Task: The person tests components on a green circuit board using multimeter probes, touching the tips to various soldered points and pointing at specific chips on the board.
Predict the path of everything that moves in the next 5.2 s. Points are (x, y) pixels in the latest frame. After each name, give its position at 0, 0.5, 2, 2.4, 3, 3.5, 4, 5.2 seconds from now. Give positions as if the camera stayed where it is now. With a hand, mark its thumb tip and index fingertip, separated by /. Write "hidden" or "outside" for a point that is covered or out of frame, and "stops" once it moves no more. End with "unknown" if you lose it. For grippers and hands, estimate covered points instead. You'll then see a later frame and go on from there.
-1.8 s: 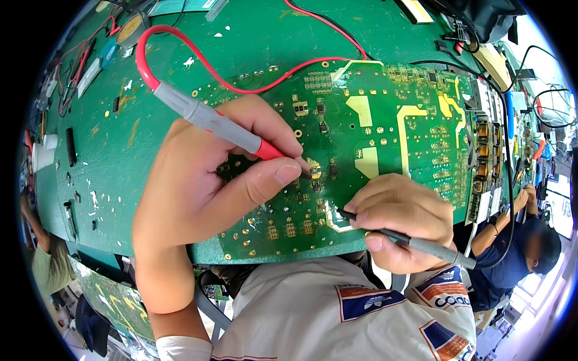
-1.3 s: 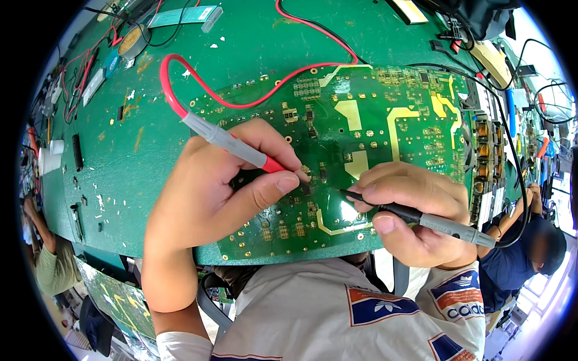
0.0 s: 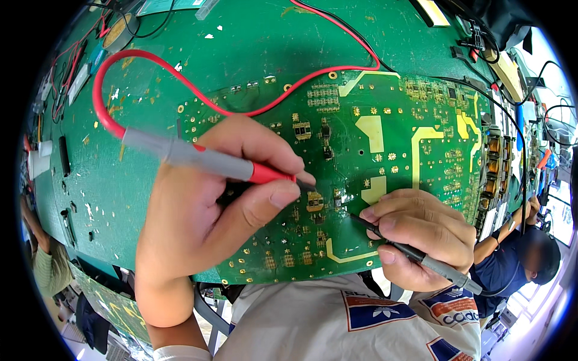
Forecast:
red and gray multimeter probe: (219, 164) (226, 244) (283, 305) (286, 310) (294, 301) (301, 288) hidden (278, 301)
black and gray multimeter probe: (415, 255) (408, 260) (403, 265) (404, 265) (409, 272) (406, 265) stops
left hand: (299, 196)/(276, 160) (304, 245)/(282, 214) (309, 266)/(314, 246) (308, 258)/(315, 244) (308, 254)/(320, 242) (315, 251)/(324, 234) unknown
right hand: (378, 242)/(382, 227) (379, 240)/(383, 235) (376, 241)/(382, 241) (375, 242)/(382, 240) (371, 245)/(377, 236) (376, 237)/(376, 237) (373, 241)/(377, 236) (375, 246)/(381, 240)

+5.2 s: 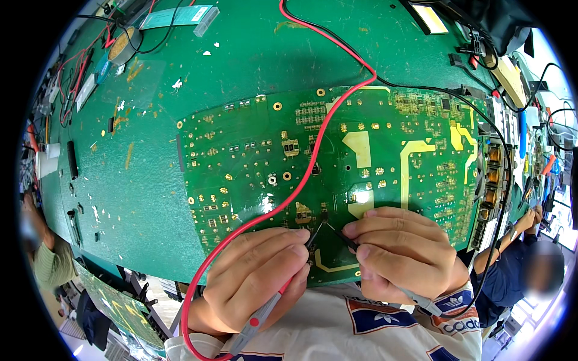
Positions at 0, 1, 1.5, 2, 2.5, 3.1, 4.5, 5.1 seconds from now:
red and gray multimeter probe: (267, 305) (269, 300) (281, 294) (268, 302) (264, 305) (264, 302) (271, 294) (226, 206)
black and gray multimeter probe: (390, 278) (393, 278) (391, 279) (391, 280) (391, 282) (391, 282) (392, 268) (441, 254)
left hand: (300, 259)/(300, 247) (300, 260)/(301, 244) (300, 257)/(307, 247) (299, 260)/(299, 245) (297, 261)/(298, 246) (297, 261)/(298, 245) (301, 258)/(303, 241) (278, 203)/(279, 181)
right hand: (363, 257)/(367, 252) (368, 256)/(367, 252) (365, 249)/(363, 250) (360, 254)/(366, 249) (363, 258)/(367, 251) (363, 258)/(367, 252) (363, 246)/(363, 240) (400, 236)/(404, 225)

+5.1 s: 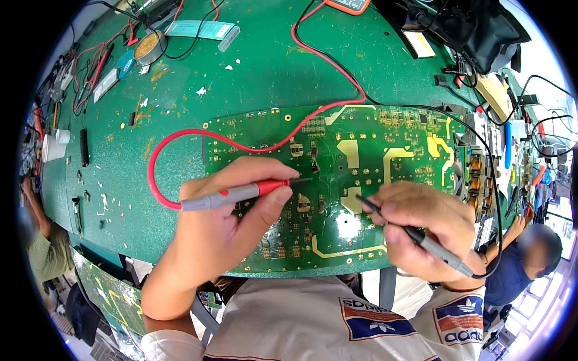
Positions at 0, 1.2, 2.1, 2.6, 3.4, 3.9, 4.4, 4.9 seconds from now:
red and gray multimeter probe: (241, 193) (248, 217) (276, 223) (259, 231) (260, 225) (273, 223) (256, 229) (258, 226)
black and gray multimeter probe: (416, 236) (381, 204) (383, 209) stops
left hand: (284, 193)/(286, 176) (293, 188)/(284, 174) (289, 196)/(303, 171) (289, 196)/(295, 173) (287, 195)/(295, 170) (291, 195)/(301, 172) (286, 199)/(294, 174) (287, 195)/(292, 176)
right hand: (382, 223)/(383, 210) (350, 190)/(351, 179) (351, 191)/(351, 182) (353, 191)/(353, 182) (352, 190)/(352, 180) (352, 193)/(353, 183) stops

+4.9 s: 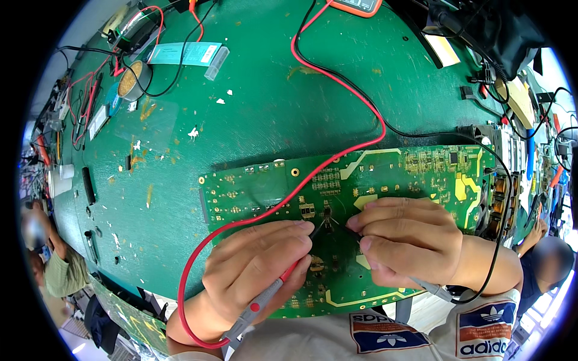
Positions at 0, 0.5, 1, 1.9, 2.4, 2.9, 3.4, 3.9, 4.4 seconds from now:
red and gray multimeter probe: (269, 292) (271, 289) (284, 287) (237, 251) (242, 252) (242, 260) (242, 264) (243, 265) (251, 275)
black and gray multimeter probe: (401, 270) (400, 268) (401, 270) (431, 215) (416, 195) (415, 207) (414, 209) stops
left hand: (299, 253)/(303, 242) (300, 253)/(307, 238) (302, 251)/(310, 239) (286, 236)/(280, 211) (293, 235)/(290, 211) (295, 239)/(292, 213) (299, 241)/(288, 219) (295, 241)/(292, 219) (294, 245)/(297, 222)
right hand: (368, 252)/(371, 242) (369, 248)/(371, 243) (367, 249)/(370, 242) (385, 226)/(381, 206) (361, 216)/(360, 199) (355, 221)/(356, 205) unknown

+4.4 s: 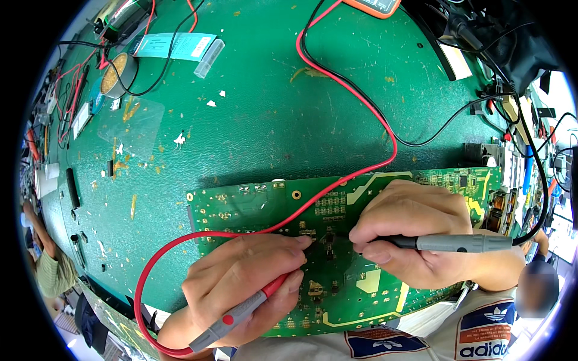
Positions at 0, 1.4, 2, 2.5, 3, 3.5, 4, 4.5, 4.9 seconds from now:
red and gray multimeter probe: (248, 306) (299, 227) (253, 232) (245, 243) (246, 246) (264, 234) (262, 236) (246, 246) (246, 246)
black and gray multimeter probe: (421, 243) (408, 215) (416, 223) (426, 227) (424, 229) stops
left hand: (293, 271)/(298, 252) (314, 236)/(316, 233) (294, 236)/(309, 229) (301, 242)/(301, 232) (301, 241)/(301, 233) (307, 237)/(314, 231) (304, 240)/(313, 231) (295, 241)/(298, 234) (305, 239)/(302, 232)
right hand: (360, 249)/(360, 235) (354, 233)/(355, 223) (351, 231)/(357, 228) (358, 235)/(363, 231) (360, 234)/(358, 232) (359, 235)/(364, 233) stops

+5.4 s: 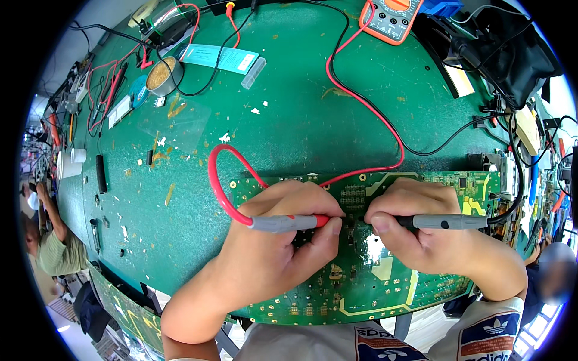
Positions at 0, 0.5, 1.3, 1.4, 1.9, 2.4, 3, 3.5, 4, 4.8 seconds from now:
red and gray multimeter probe: (296, 222) (289, 223) (284, 230) (285, 229) (302, 221) (290, 221) (285, 229) (302, 222) (292, 215) (308, 237)
black and gray multimeter probe: (420, 221) (424, 225) (424, 224) (422, 223) (419, 225) (423, 219) (424, 221) (420, 224) (423, 220) (428, 277)
left hand: (330, 222)/(336, 214) (327, 225)/(334, 215) (328, 226)/(331, 215) (328, 225)/(331, 215) (332, 225)/(338, 216) (327, 224)/(336, 216) (328, 226)/(331, 217) (334, 222)/(338, 216) (330, 222)/(333, 216) (337, 276)/(336, 265)
right hand: (373, 223)/(376, 221) (373, 224)/(379, 222) (370, 224)/(376, 222) (368, 225)/(374, 223) (371, 225)/(372, 222) (375, 220)/(373, 217) (374, 221)/(372, 219) (372, 225)/(373, 221) (376, 216)/(372, 216) (386, 276)/(381, 274)

